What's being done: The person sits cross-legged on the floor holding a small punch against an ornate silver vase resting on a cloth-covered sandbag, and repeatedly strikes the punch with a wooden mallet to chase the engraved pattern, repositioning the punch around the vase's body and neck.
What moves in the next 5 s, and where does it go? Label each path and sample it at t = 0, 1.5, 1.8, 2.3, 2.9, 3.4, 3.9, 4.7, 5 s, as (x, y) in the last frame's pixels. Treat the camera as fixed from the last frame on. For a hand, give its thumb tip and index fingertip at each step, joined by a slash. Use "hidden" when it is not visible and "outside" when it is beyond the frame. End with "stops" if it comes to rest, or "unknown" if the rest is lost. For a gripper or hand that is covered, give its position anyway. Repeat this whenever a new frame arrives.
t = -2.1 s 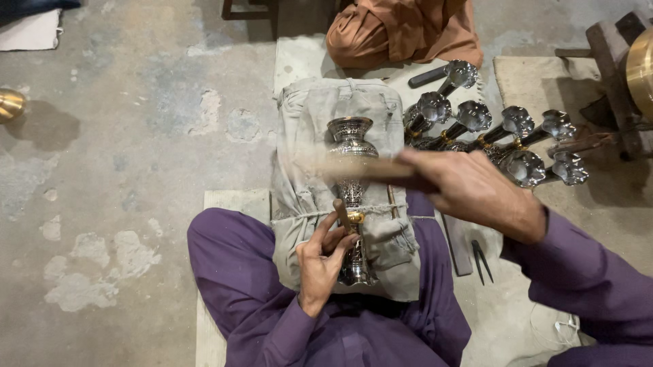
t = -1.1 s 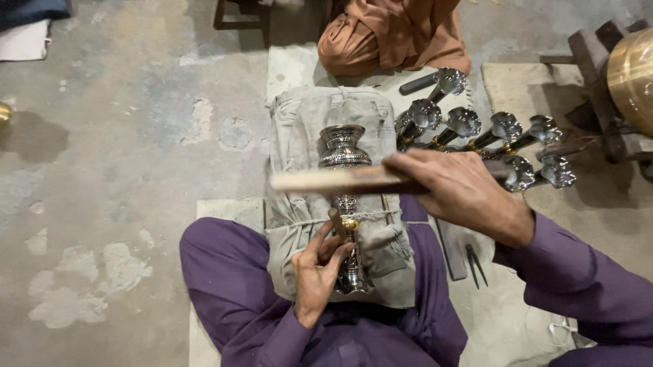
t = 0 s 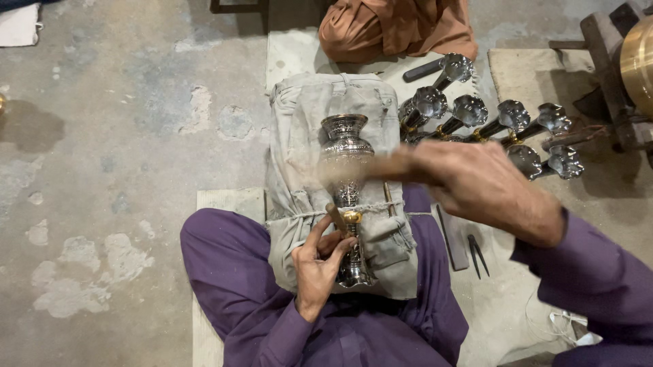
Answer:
flat wooden mallet: (413, 166) (429, 177) (428, 175) (396, 146) (418, 169) (416, 161) (402, 153) stops
right hand: (430, 178)/(401, 145) (437, 170)/(408, 158) (439, 169)/(410, 150) (438, 167)/(407, 141) (440, 175)/(413, 150) (435, 180)/(411, 150) (441, 175)/(414, 148) (435, 172)/(413, 138) (431, 172)/(405, 148)

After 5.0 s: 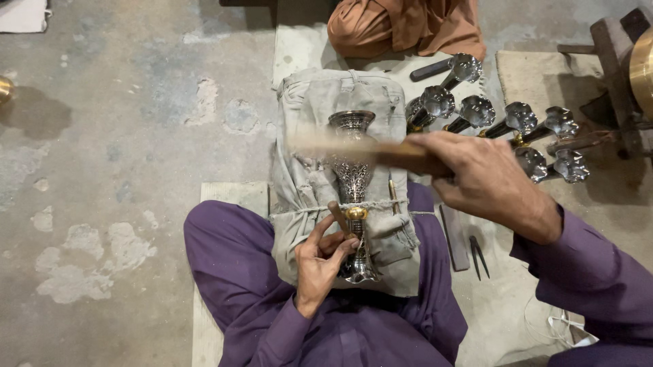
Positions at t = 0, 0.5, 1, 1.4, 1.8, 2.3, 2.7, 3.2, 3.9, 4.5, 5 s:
flat wooden mallet: (408, 156) (422, 169) (427, 176) (418, 167) (416, 169) (416, 170) (432, 181) (411, 309) hidden hidden hidden
small metal punch: (340, 218) (342, 220) (342, 220) (342, 222) (342, 222) (343, 222) (284, 213) (241, 230) (246, 233) (301, 215) (374, 219)
left hand: (349, 241)/(337, 213) (352, 242)/(340, 214) (352, 243)/(342, 215) (351, 244)/(342, 214) (350, 246)/(342, 216) (347, 245)/(341, 216) (302, 227)/(281, 202) (263, 242)/(240, 219) (268, 247)/(245, 223) (310, 240)/(295, 205) (361, 240)/(371, 211)
right hand: (437, 171)/(411, 146) (442, 180)/(415, 151) (451, 183)/(418, 157) (447, 184)/(419, 150) (449, 184)/(423, 154) (457, 184)/(428, 157) (470, 208)/(455, 178) (427, 321)/(411, 291) (366, 272)/(371, 262) (370, 308)/(374, 304) (367, 310)/(378, 310)

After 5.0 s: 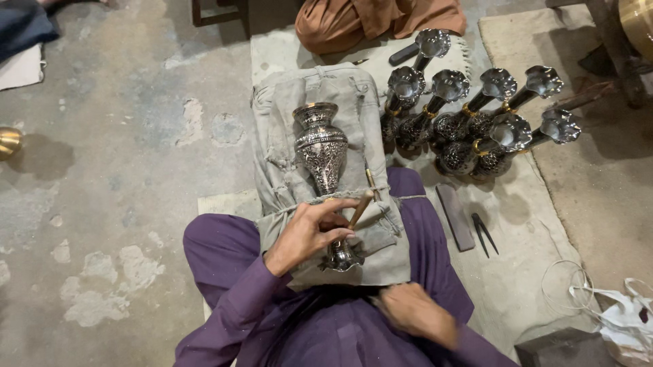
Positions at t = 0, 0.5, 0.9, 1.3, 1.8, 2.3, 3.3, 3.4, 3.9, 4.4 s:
flat wooden mallet: hidden (475, 277) (433, 201) (437, 208) (436, 216) (439, 215) (448, 214) (440, 229) (445, 218) (499, 207)
small metal punch: (360, 210) (362, 211) (360, 209) (359, 210) (359, 210) (359, 211) (361, 211) (360, 211) (362, 208) (332, 202)
left hand: (350, 233)/(356, 203) (350, 234)/(359, 202) (349, 231)/(357, 200) (347, 231)/(355, 201) (347, 232)/(356, 201) (347, 231)/(356, 200) (347, 234)/(358, 201) (348, 233)/(357, 200) (350, 230)/(360, 199) (333, 230)/(328, 196)
right hand: (376, 301)/(387, 301) (464, 301)/(451, 272) (446, 229)/(446, 187) (446, 238)/(441, 193) (452, 242)/(443, 199) (450, 245)/(448, 202) (447, 248)/(447, 205) (449, 252)/(440, 207) (454, 240)/(445, 195) (451, 232)/(466, 212)

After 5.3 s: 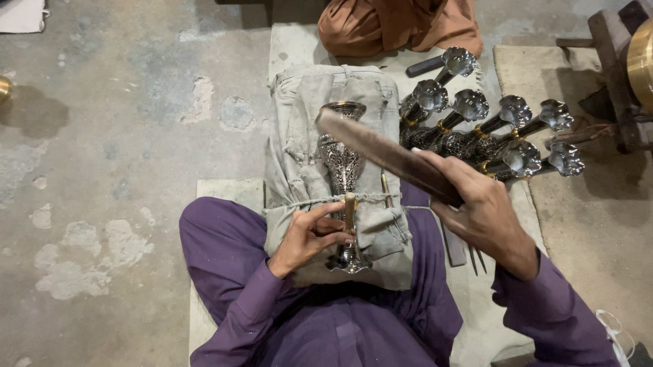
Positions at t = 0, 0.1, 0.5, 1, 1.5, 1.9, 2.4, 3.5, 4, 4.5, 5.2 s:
flat wooden mallet: (413, 168) (420, 188) (409, 169) (407, 163) (407, 173) (426, 183) (427, 187) (416, 183) (455, 161) (444, 172) (425, 195)
small metal punch: (350, 213) (350, 211) (350, 213) (350, 213) (350, 214) (343, 206) (360, 210) stops
left hand: (346, 237)/(346, 204) (346, 237)/(346, 205) (345, 237)/(347, 206) (344, 236)/(346, 205) (343, 237)/(345, 204) (342, 228)/(342, 194) (351, 232)/(357, 203) stops
right hand: (432, 196)/(417, 154) (431, 197)/(410, 160) (433, 200)/(411, 159) (425, 198)/(408, 156) (417, 196)/(408, 158) (409, 230)/(417, 195) (413, 234)/(422, 219) (443, 203)/(435, 174) (439, 205)/(444, 176) (438, 205)/(448, 172) (449, 206)/(433, 180)

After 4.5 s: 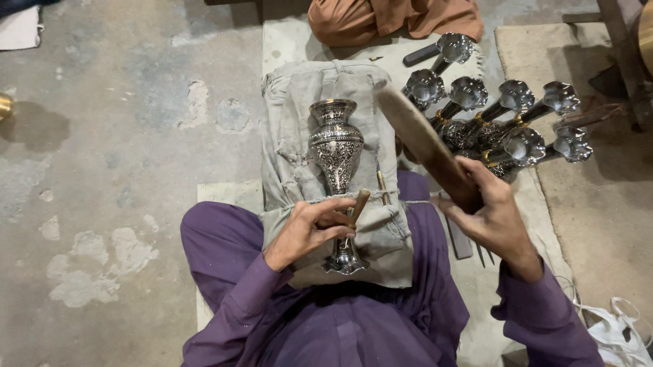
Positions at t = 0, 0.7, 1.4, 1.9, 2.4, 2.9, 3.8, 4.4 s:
flat wooden mallet: (442, 165) (426, 189) (432, 190) (451, 190) (455, 180) (455, 167) (456, 164) (465, 158)
right hand: (437, 199)/(446, 165) (451, 199)/(433, 173) (454, 201)/(442, 174) (457, 206)/(450, 178) (459, 201)/(452, 160) (459, 202)/(449, 164) (462, 198)/(454, 157) (470, 194)/(461, 161)

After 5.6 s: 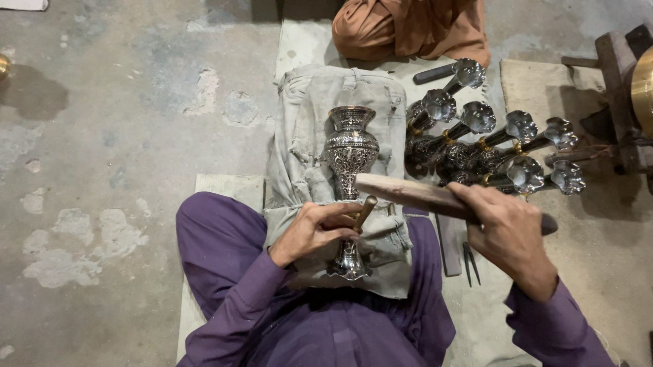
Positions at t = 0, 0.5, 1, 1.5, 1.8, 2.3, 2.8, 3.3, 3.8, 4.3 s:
flat wooden mallet: (454, 203) (455, 207) (464, 194) (469, 196) (461, 198) (469, 192) (463, 205) (462, 199) (463, 206) (476, 189)
right hand: (474, 212)/(456, 186) (470, 215)/(459, 186) (469, 213)/(459, 180) (471, 207)/(470, 183) (468, 218)/(468, 179) (471, 208)/(465, 174) (474, 216)/(457, 183) (473, 206)/(465, 174) (474, 218)/(456, 183) (478, 214)/(477, 173)

